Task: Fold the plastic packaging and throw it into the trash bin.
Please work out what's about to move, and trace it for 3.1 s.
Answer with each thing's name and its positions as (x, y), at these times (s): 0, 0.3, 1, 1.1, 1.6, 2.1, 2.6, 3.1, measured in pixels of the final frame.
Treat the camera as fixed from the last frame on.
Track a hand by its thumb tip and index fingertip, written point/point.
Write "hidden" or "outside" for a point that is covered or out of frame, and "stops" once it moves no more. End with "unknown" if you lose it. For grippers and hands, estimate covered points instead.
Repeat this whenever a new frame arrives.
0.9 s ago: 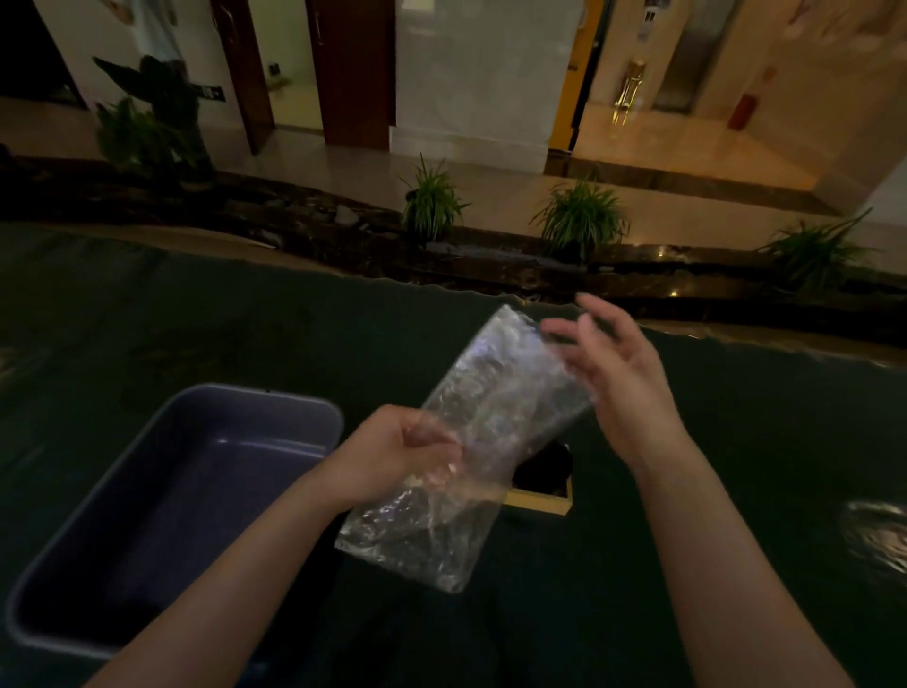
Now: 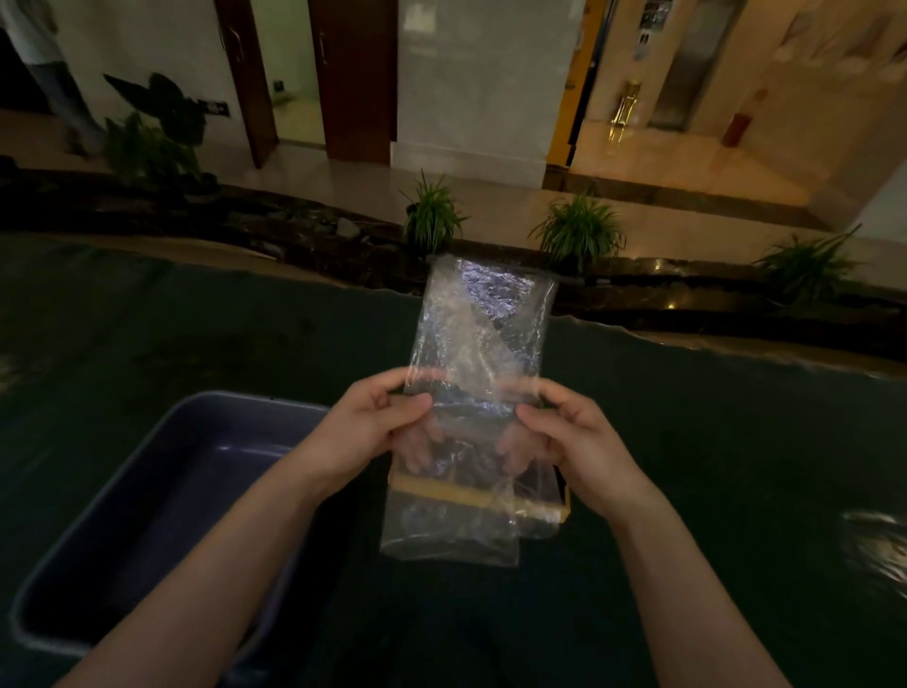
clear plastic packaging: (475, 411) (475, 477) (513, 446) (539, 453) (720, 544) outside outside outside
left hand: (430, 398)/(447, 383) (419, 415)/(438, 423) (485, 430)/(486, 409) (521, 456)/(515, 423) (691, 561)/(684, 506) outside outside outside
right hand: (517, 406)/(497, 380) (537, 415)/(509, 426) (531, 475)/(527, 439) (560, 477)/(559, 445) (739, 590)/(756, 567) outside outside outside

